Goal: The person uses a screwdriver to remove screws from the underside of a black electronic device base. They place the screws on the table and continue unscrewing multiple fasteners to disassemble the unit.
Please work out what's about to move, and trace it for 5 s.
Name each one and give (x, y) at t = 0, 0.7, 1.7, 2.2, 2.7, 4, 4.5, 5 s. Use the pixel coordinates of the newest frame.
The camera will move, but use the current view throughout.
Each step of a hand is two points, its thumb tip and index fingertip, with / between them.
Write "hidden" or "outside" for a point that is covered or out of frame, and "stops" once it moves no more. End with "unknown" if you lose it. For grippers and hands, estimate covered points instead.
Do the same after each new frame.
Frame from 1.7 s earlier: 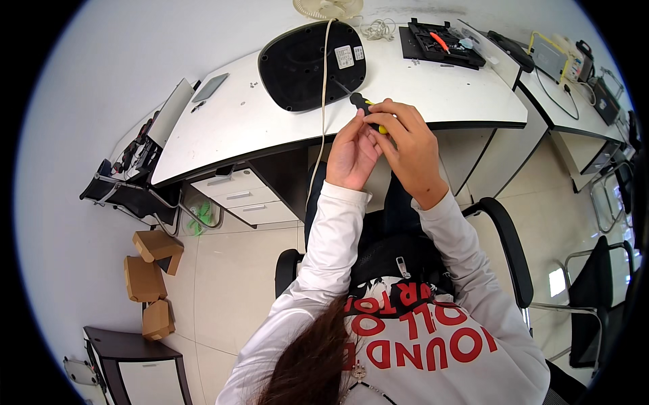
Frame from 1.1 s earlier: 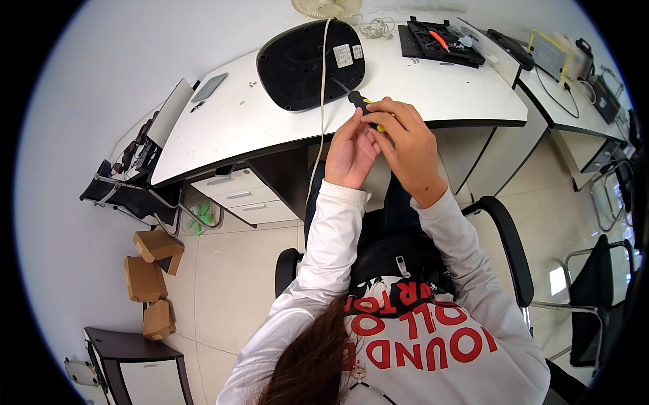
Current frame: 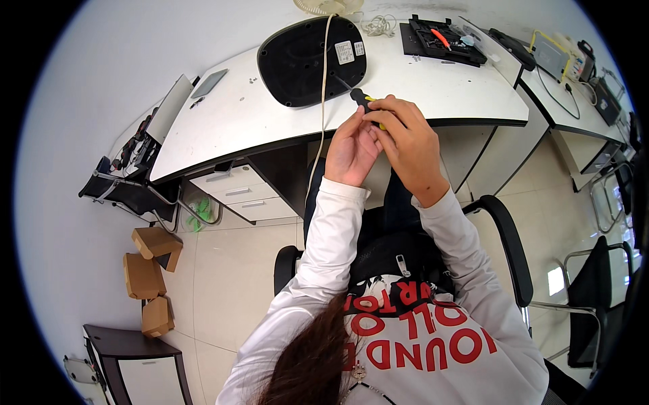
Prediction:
black and yellow screwdriver: (360, 97) (356, 99) (353, 101) (352, 103) (352, 103) (346, 109) (347, 108) (417, 76)
left hand: (360, 108)/(378, 99) (347, 106)/(363, 99) (346, 108)/(364, 102) (344, 108)/(362, 103) (340, 111)/(360, 105) (337, 109)/(369, 101) (342, 111)/(366, 104) (351, 107)/(361, 94)

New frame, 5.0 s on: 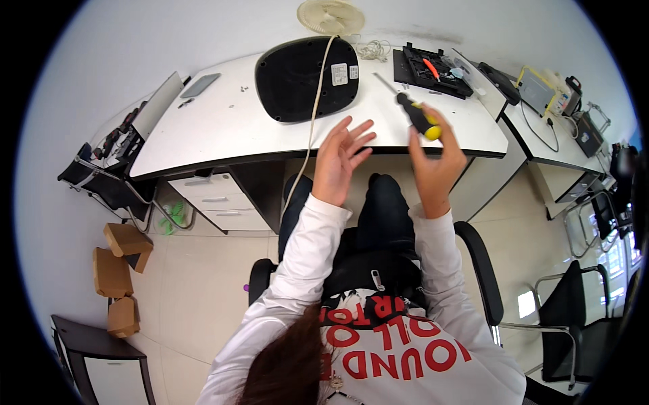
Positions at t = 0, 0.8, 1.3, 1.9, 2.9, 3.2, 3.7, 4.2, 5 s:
black and yellow screwdriver: (409, 106) (453, 117) (457, 116) (474, 122) (517, 136) (513, 139) (342, 203) (334, 204) (364, 193)
left hand: (342, 129)/(351, 117) (398, 90)/(398, 93) (404, 80)/(406, 84) (409, 94)/(407, 92) (444, 182)/(443, 178) (377, 221)/(378, 219) (346, 221)/(345, 218) (334, 227)/(333, 222) (364, 221)/(365, 213)
right hand: (417, 129)/(429, 107) (472, 132)/(477, 125) (476, 133)/(483, 124) (491, 137)/(498, 138) (536, 145)/(533, 138) (539, 120)/(535, 111) (342, 213)/(331, 194) (334, 215)/(317, 200) (363, 205)/(345, 188)

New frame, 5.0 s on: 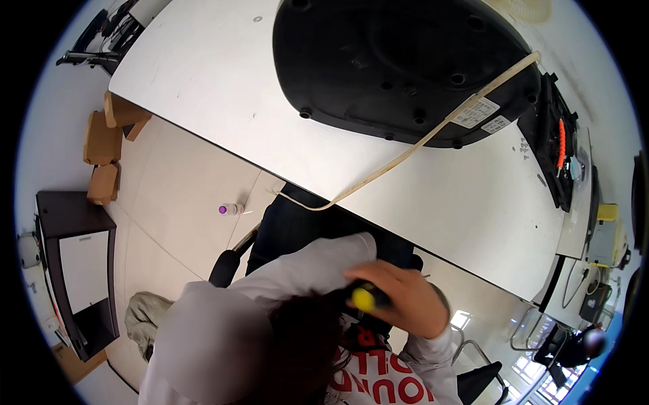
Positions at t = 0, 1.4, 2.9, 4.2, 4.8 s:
black and yellow screwdriver: (367, 298) (531, 275) (530, 241) (553, 241) (547, 241)
appliance with black base and cream cord: (404, 66) outside hidden (428, 5) outside
left hand: (358, 273)/(366, 259) (303, 9)/(322, 16) unknown
right hand: (357, 306)/(351, 276) (516, 349)/(537, 320) (468, 339)/(530, 307) (525, 317)/(562, 358) (498, 354)/(548, 347)

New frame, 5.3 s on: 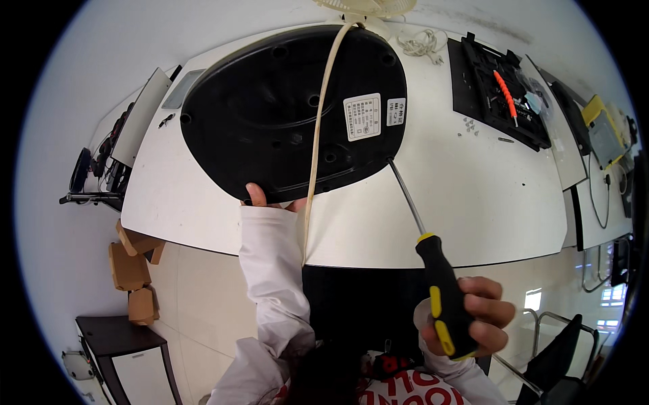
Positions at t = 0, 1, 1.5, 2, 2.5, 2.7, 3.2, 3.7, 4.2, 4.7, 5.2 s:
appliance with black base and cream cord: (294, 113) (329, 136) stops
left hand: (238, 180)/(269, 153) (243, 198)/(228, 183) (409, 291)/(400, 269) (417, 314)/(421, 290) (422, 296)/(431, 280) (415, 296)/(429, 269) (411, 274)/(435, 262) (414, 273)/(426, 265) (418, 275)/(434, 261) (404, 264)/(433, 248) (410, 259)/(426, 245)
right hand: (407, 324)/(466, 331) (405, 313)/(435, 304) (416, 320)/(443, 305) (431, 313)/(439, 315) (434, 324)/(442, 325) (411, 321)/(424, 326) (427, 324)/(429, 323) (424, 321)/(432, 324) (425, 316)/(440, 321) (419, 307)/(420, 322) (411, 319)/(445, 333)

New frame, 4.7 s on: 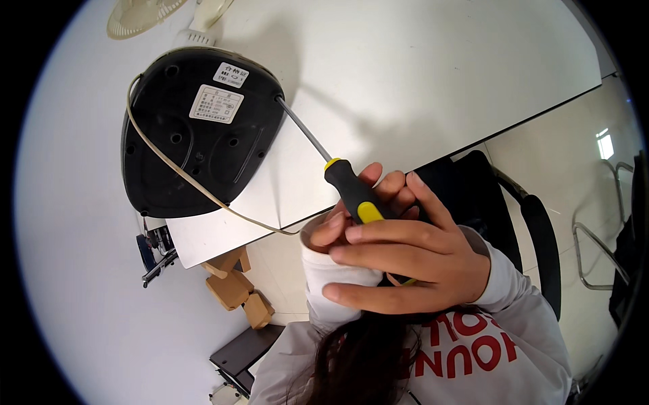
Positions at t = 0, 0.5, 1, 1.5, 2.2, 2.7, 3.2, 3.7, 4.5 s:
black and yellow screwdriver: (341, 174) (342, 173) (356, 166) (364, 166) (390, 159) (402, 156) (391, 173) (384, 167) (365, 170)
left hand: (310, 212)/(374, 158) (321, 199)/(372, 156) (363, 201)/(379, 133) (348, 178)/(374, 141) (403, 197)/(422, 144) (399, 209)/(431, 139) (400, 198)/(426, 138) (386, 192)/(401, 146) (357, 211)/(390, 146)
right hand: (368, 253)/(334, 289) (353, 274)/(342, 314) (393, 243)/(403, 296) (405, 239)/(413, 225) (413, 241)/(463, 212) (435, 236)/(442, 225) (428, 239)/(422, 236) (408, 250)/(426, 246) (400, 237)/(439, 216)

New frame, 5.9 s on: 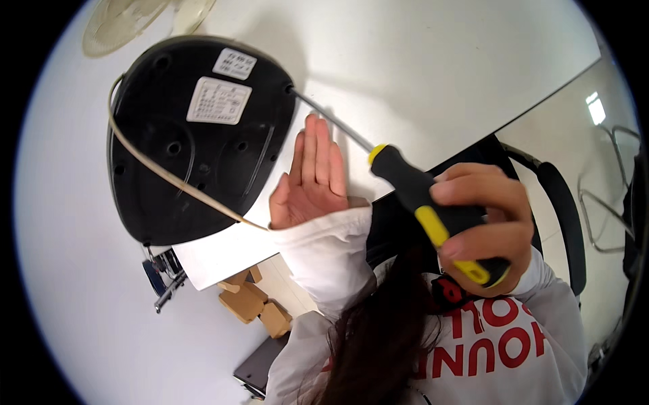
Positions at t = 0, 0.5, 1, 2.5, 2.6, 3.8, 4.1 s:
black and yellow screwdriver: (392, 168) (358, 173) (324, 229) (199, 298) (161, 328) (197, 271) (181, 265)
appliance with black base and cream cord: (197, 138) (197, 138) (197, 138) (140, 163) (138, 159) stops
left hand: (281, 173)/(302, 131) (268, 176)/(265, 138) (234, 186)/(259, 132) (207, 183)/(213, 147) (196, 178)/(215, 138) (182, 174)/(180, 150) (181, 174)/(182, 149)
right hand: (435, 247)/(445, 247) (409, 262)/(446, 245) (372, 277)/(362, 321) outside outside unknown

